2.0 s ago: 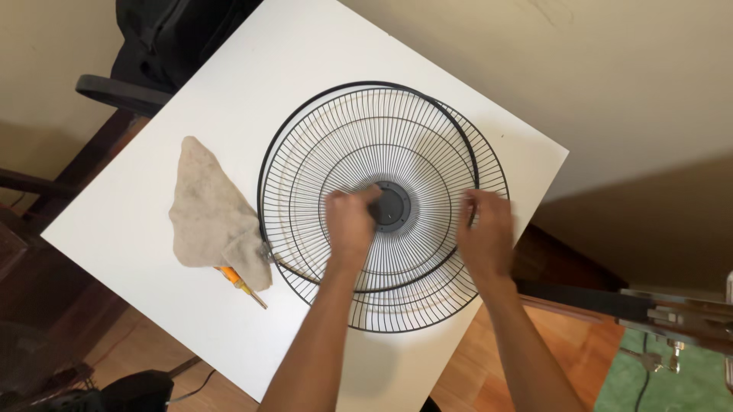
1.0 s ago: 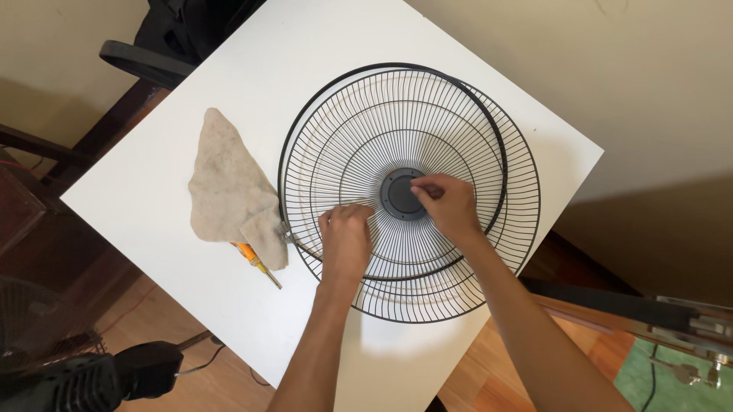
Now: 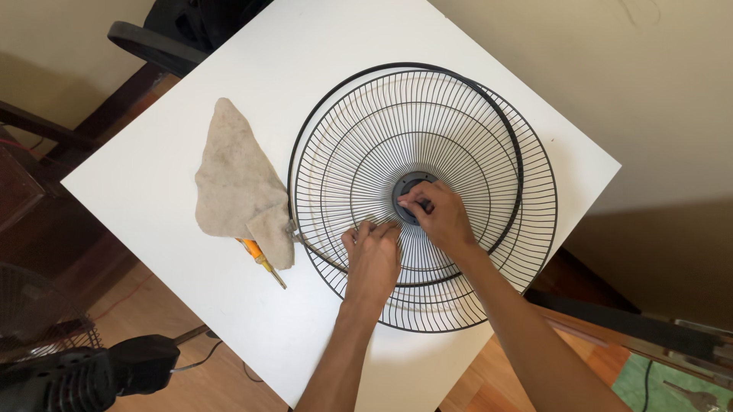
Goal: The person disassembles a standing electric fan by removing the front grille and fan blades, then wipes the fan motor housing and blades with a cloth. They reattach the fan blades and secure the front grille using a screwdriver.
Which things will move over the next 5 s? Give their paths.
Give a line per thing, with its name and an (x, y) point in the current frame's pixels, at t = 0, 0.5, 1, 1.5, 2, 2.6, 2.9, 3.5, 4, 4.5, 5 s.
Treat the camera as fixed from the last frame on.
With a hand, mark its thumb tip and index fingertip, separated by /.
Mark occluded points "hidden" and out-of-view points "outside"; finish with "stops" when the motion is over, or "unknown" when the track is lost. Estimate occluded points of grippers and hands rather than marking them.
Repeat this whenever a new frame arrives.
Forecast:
left hand: (393, 246)/(398, 231) (393, 248)/(398, 233) (393, 245)/(398, 233) (392, 246)/(396, 235) (393, 245)/(398, 234) (395, 245)/(398, 233) (395, 246)/(397, 235) (393, 248)/(396, 243) (393, 246)/(397, 235) (391, 239)/(395, 228) (416, 239)/(415, 211)
right hand: (403, 204)/(409, 199) (403, 206)/(405, 199) (406, 212)/(400, 201) (402, 210)/(402, 201) (402, 212)/(402, 203) (400, 208)/(402, 203) (402, 209)/(404, 201) (401, 210)/(406, 205) (402, 195)/(404, 194) (410, 198)/(410, 193) (420, 194)/(422, 194)

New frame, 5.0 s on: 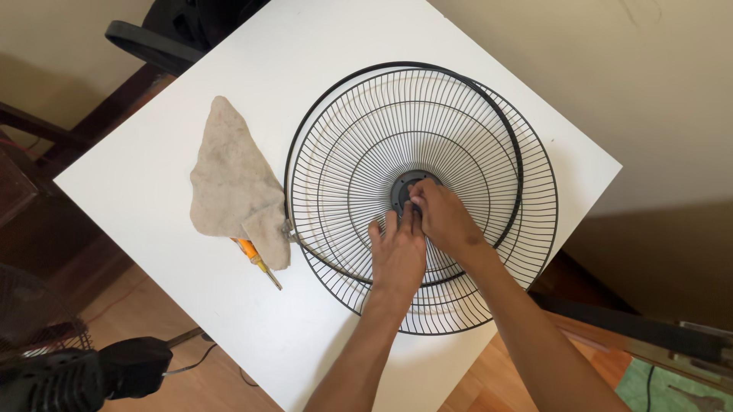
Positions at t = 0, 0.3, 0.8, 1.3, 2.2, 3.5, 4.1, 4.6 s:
left hand: (413, 241)/(412, 213) (412, 235)/(410, 210) (407, 238)/(408, 211) (405, 239)/(408, 208) (400, 241)/(403, 220) stops
right hand: (417, 195)/(419, 195) (418, 199)/(418, 197) (418, 198)/(418, 198) (407, 197)/(407, 195) (398, 196)/(398, 193) (391, 201)/(399, 199) stops

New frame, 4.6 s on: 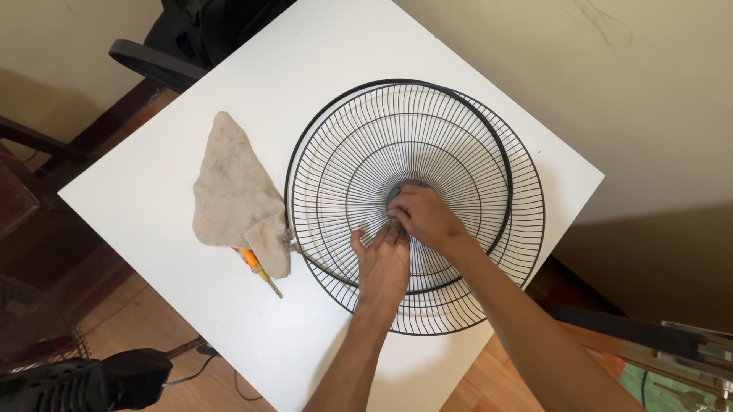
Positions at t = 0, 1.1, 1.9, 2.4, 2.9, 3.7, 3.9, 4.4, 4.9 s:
left hand: (396, 249)/(401, 230) (392, 245)/(401, 232) (404, 238)/(406, 222) (426, 227)/(432, 213) stops
right hand: (390, 213)/(392, 207) (440, 202)/(439, 197) (456, 187)/(458, 180) (446, 195)/(445, 190) (443, 196)/(441, 190) (443, 198)/(442, 191) (442, 201)/(439, 194) stops

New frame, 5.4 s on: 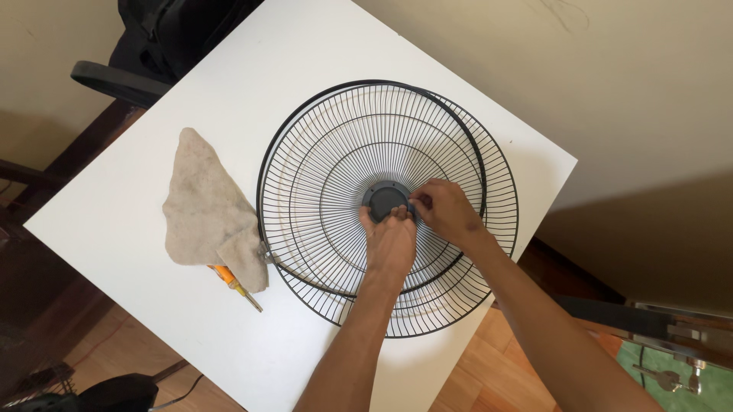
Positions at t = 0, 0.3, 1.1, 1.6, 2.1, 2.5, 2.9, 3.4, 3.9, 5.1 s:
left hand: (400, 234)/(406, 225) (400, 234)/(407, 224) (398, 230)/(405, 222) (402, 224)/(405, 220) (399, 227)/(405, 220) (398, 229)/(405, 225) (399, 229)/(403, 217) (398, 229)/(404, 219) (399, 229)/(406, 216) (405, 218)/(403, 211)

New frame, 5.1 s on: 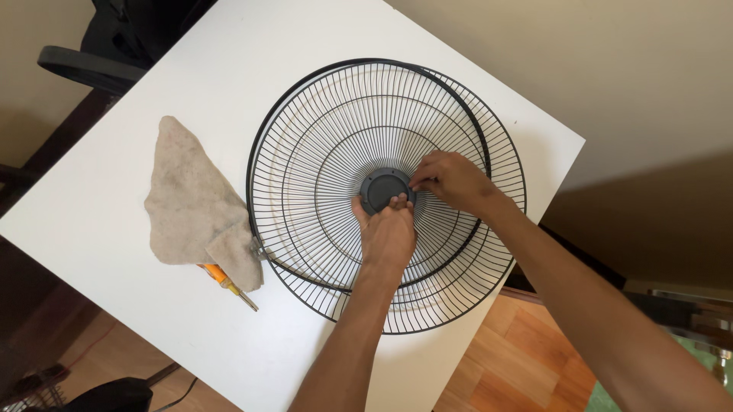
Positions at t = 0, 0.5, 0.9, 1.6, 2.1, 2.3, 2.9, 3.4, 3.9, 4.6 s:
orange-handled screwdriver: (227, 282) (227, 282) (227, 282) (227, 282) (237, 288) (234, 289) (322, 277) (449, 201) stops
left hand: (404, 207)/(402, 200) (404, 208)/(401, 203) (403, 212)/(401, 203) (401, 227)/(401, 203) (258, 292)/(244, 285) (250, 302)/(233, 301) (294, 304)/(300, 286) (415, 214)/(403, 188) (409, 202)/(404, 193) (408, 202)/(408, 196)
right hand: (417, 190)/(413, 185) (413, 195)/(417, 189) (410, 195)/(417, 190) (405, 197)/(415, 198) (324, 263)/(322, 246) (265, 310)/(257, 295) (306, 286)/(319, 266) (445, 202)/(453, 197) (441, 200)/(437, 191) (446, 206)/(433, 198)

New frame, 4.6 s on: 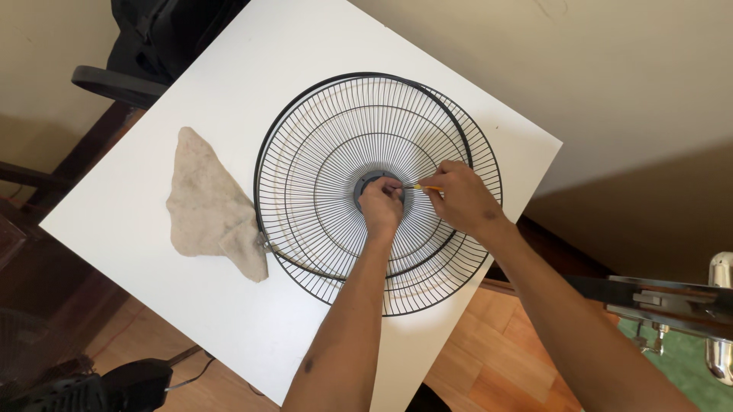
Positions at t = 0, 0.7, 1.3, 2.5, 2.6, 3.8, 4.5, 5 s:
orange-handled screwdriver: (427, 188) (409, 179) (414, 178) (410, 177) (408, 176) (407, 178) (410, 182) (407, 184)
right hand: (429, 192)/(417, 185) (400, 177)/(411, 167) (408, 170)/(418, 158) (402, 173)/(407, 154) (404, 168)/(415, 156) (407, 177)/(411, 161) (418, 185)/(420, 179) (415, 176)/(426, 166)

